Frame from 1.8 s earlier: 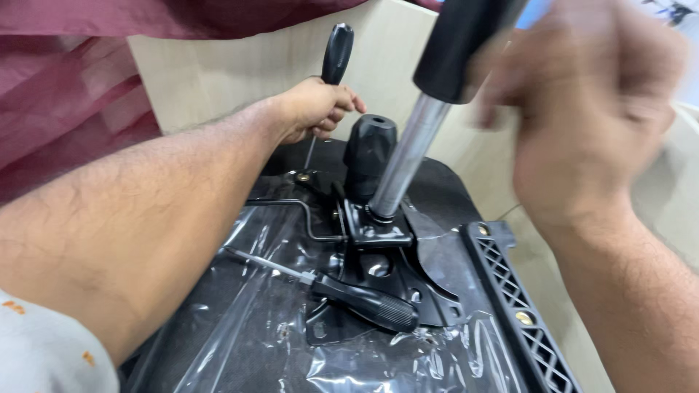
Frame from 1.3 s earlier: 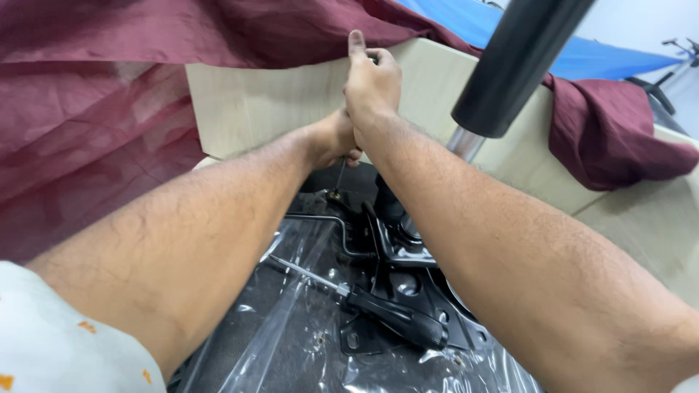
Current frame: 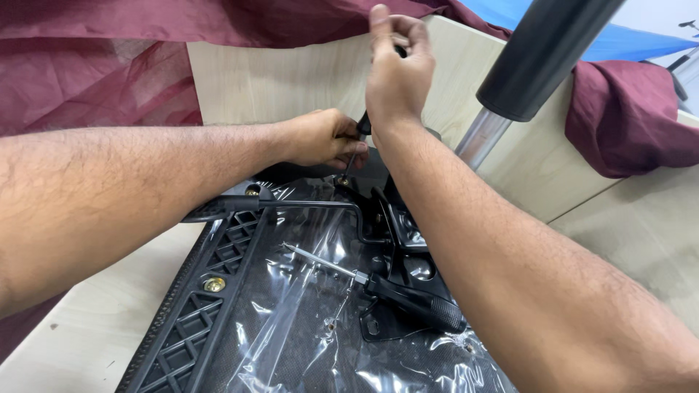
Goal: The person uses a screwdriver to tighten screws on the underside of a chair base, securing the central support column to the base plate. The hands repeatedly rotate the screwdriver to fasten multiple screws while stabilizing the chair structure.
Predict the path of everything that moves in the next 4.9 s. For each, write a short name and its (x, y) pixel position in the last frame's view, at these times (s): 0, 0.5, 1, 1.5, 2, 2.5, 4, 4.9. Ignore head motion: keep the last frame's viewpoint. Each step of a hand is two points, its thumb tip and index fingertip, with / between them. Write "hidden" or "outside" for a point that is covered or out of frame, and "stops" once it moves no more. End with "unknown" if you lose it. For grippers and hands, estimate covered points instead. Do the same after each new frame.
black-handled screwdriver: (367, 120) (359, 115) (368, 118) (378, 147) (391, 192) (467, 238) (470, 276) (433, 289)
black-handled screwdriver: (382, 288) (382, 288) (382, 288) (382, 288) (382, 288) (409, 315) (364, 104) (352, 95)
left hand: (362, 147)/(359, 158) (361, 157)/(355, 164) (360, 160)/(362, 167) (355, 175)/(359, 178) (360, 180)/(369, 173) (402, 340)/(414, 298) (381, 97)/(378, 99) (371, 95)/(362, 110)
right hand: (381, 12)/(378, 29) (368, 25)/(360, 56) (380, 11)/(374, 33) (410, 57)/(394, 85) (370, 206)/(384, 147) (439, 210)/(450, 197) (516, 187)/(499, 192) (475, 211)/(470, 210)

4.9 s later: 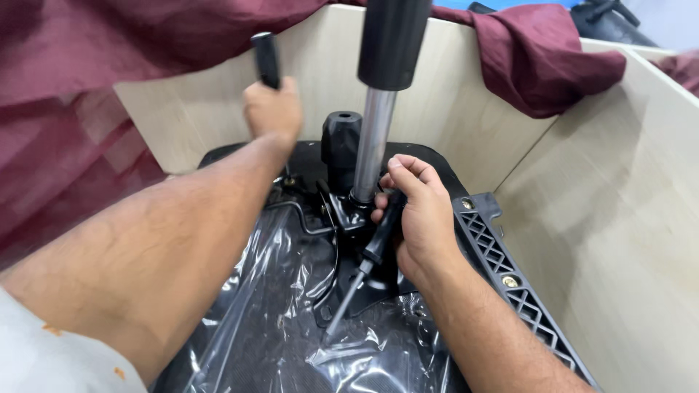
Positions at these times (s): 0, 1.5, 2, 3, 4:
black-handled screwdriver: (377, 246) (400, 217) (429, 189) (429, 186) (408, 213)
black-handled screwdriver: (271, 87) (144, 203) (155, 201) (145, 198) (159, 192)
chair base column with mounting plate: (378, 115) (363, 91) (382, 87) (371, 82) (354, 95)
left hand: (290, 82)/(288, 99) (166, 189)/(176, 201) (174, 187)/(180, 206) (163, 184)/(174, 203) (174, 182)/(193, 190)
right hand: (394, 162)/(393, 162) (330, 153)/(343, 158) (349, 146)/(362, 150) (337, 150)/(348, 152) (337, 158)/(351, 159)

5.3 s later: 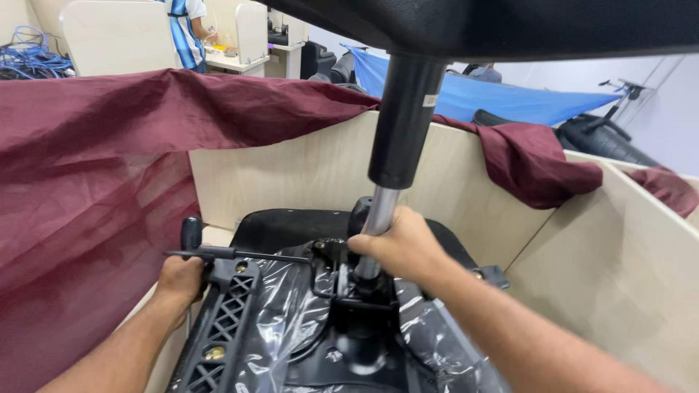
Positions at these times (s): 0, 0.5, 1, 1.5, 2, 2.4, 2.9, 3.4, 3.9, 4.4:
black-handled screwdriver: hidden (402, 293) hidden hidden hidden hidden hidden (429, 289) (418, 268) (407, 247)
black-handled screwdriver: (190, 253) (184, 252) (182, 246) (166, 319) (182, 331) (177, 328) (171, 327) (289, 113) (322, 173) (325, 175)
chair base column with mounting plate: (384, 203) (374, 200) (400, 193) (389, 193) (389, 185) (392, 186) (394, 198) stops
left hand: (206, 250)/(215, 257) (202, 246)/(208, 256) (203, 244)/(210, 255) (227, 305)/(185, 329) (239, 318)/(230, 329) (232, 312)/(229, 322) (226, 309)/(216, 325) (314, 97)/(305, 84) (340, 162)/(330, 153) (339, 164)/(332, 160)
right hand: (358, 245)/(370, 243) (350, 242)/(363, 240) (370, 231)/(381, 234) (342, 230)/(358, 237) (360, 218)/(372, 225) (358, 220)/(372, 225) (353, 231)/(370, 241) (363, 215)/(364, 219) (368, 215)/(370, 219) (398, 193)/(373, 222)

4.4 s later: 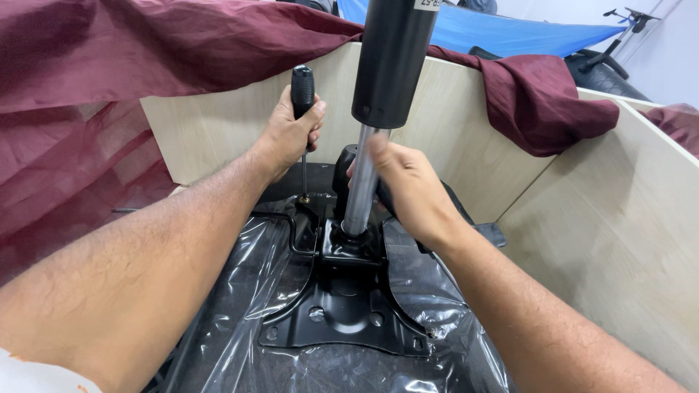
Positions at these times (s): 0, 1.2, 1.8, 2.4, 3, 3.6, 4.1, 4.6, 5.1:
black-handled screwdriver: (391, 203) hidden (368, 78) (364, 59) (358, 37) (370, 66) (378, 86) (379, 75) (381, 62)
black-handled screwdriver: (304, 120) (313, 113) (317, 120) (313, 127) (307, 125) (313, 133) (322, 137) (320, 139) (312, 132)
chair base column with mounting plate: (371, 144) (385, 138) stops
left hand: (318, 105)/(310, 101) (326, 126)/(318, 116) (325, 132)/(317, 123) (325, 136)/(311, 124) (328, 134)/(317, 133) (324, 140)/(324, 134) (321, 146)/(324, 134) (317, 156)/(319, 148) (315, 157)/(308, 146)
right hand: (375, 135)/(352, 174) (302, 90)/(326, 84) (316, 110)/(342, 94) (321, 124)/(329, 109) (322, 118)/(304, 103) (330, 130)/(342, 105) (328, 134)/(353, 118) (335, 135)/(330, 111) (325, 115)/(333, 98)

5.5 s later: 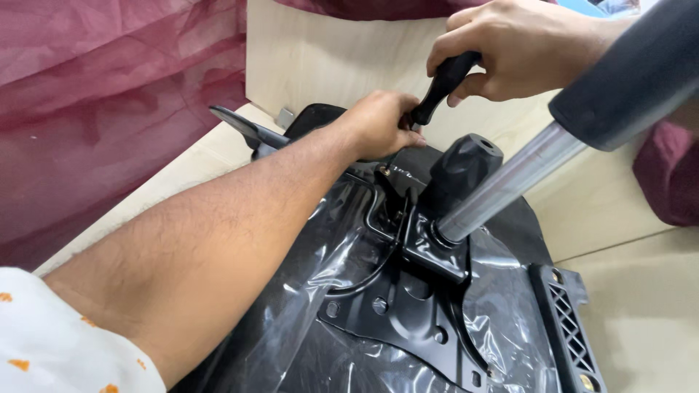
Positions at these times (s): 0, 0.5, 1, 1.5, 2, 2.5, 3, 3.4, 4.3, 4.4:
black-handled screwdriver: (612, 11) outside outside outside outside outside hidden hidden hidden hidden
black-handled screwdriver: (424, 112) (426, 66) (372, 211) (368, 217) outside outside hidden hidden (637, 207) (633, 144)
chair base column with mounting plate: (550, 148) (550, 148) (550, 148) (550, 148) (550, 148) (550, 148) (527, 176) (531, 171) (513, 182) (509, 186)
left hand: (424, 141)/(420, 122) (427, 89)/(422, 105) (378, 238)/(364, 222) (369, 243)/(355, 220) outside (582, 263)/(598, 179) (547, 244)/(528, 194) (546, 238)/(533, 184) (513, 234)/(497, 197) (504, 237)/(494, 191)
right hand: (456, 102)/(435, 65) outside outside outside/(578, 388) outside/(610, 386) outside outside outside (688, 210)/outside (664, 113)/(688, 119)

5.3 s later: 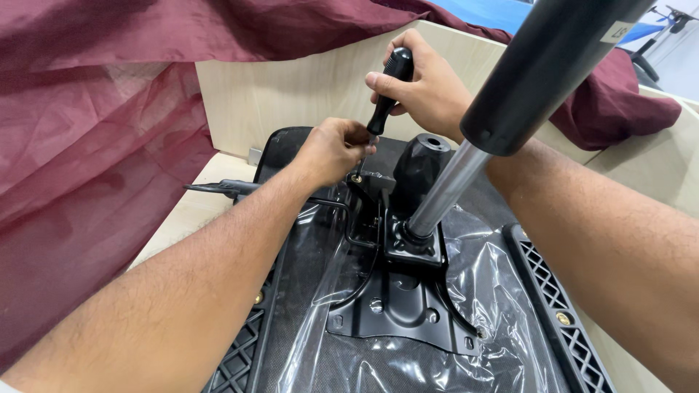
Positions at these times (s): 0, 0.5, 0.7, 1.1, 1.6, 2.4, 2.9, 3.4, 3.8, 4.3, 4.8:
left hand: (373, 148)/(375, 139) (360, 176)/(361, 171) (359, 179)/(359, 170) (359, 181)/(353, 172) (364, 181)/(355, 173) (362, 183)/(355, 175) (363, 181)/(355, 176) (362, 181)/(356, 174) (356, 181)/(358, 177) (355, 181)/(359, 177) (361, 180)/(359, 177)
right hand: (372, 77)/(388, 61) (376, 45)/(374, 41) (379, 20)/(377, 48) (369, 14)/(375, 62) (360, 23)/(370, 56) (375, 17)/(371, 55) (378, 31)/(373, 55) (374, 21)/(372, 57) stops

